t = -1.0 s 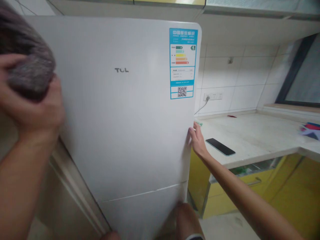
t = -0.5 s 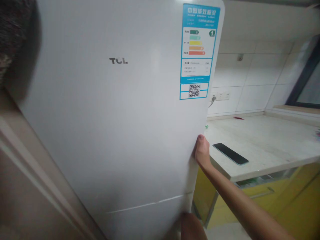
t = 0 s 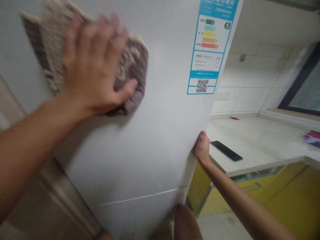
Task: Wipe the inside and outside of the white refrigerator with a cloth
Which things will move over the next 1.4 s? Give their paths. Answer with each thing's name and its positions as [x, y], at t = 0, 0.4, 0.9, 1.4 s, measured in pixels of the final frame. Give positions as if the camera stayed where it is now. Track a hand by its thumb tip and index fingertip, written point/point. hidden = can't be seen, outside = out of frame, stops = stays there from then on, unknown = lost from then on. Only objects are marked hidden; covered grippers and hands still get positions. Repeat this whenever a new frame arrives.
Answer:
brown patterned cleaning cloth: hidden [131, 174] [138, 140] [149, 81]

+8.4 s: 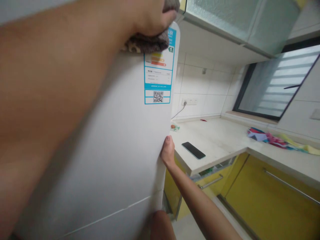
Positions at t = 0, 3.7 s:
right hand: [168, 136]/[163, 142] [172, 136]/[162, 136]

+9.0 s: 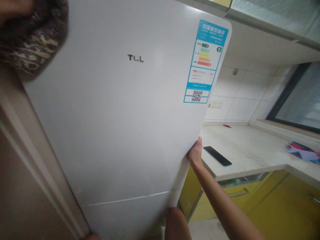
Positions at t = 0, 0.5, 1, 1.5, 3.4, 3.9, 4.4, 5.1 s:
brown patterned cleaning cloth: hidden hidden [83, 194] [72, 171] [157, 193] [157, 187] [157, 180] outside

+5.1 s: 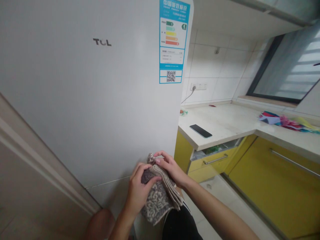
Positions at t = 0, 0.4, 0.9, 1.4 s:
brown patterned cleaning cloth: [160, 193] [156, 184] [156, 187] [149, 188]
left hand: [160, 173]/[154, 168] [149, 171]/[149, 171] [151, 175]/[147, 175] [144, 175]/[143, 173]
right hand: [154, 160]/[153, 158] [154, 167]/[151, 167] [156, 173]/[153, 171] [156, 191]/[158, 186]

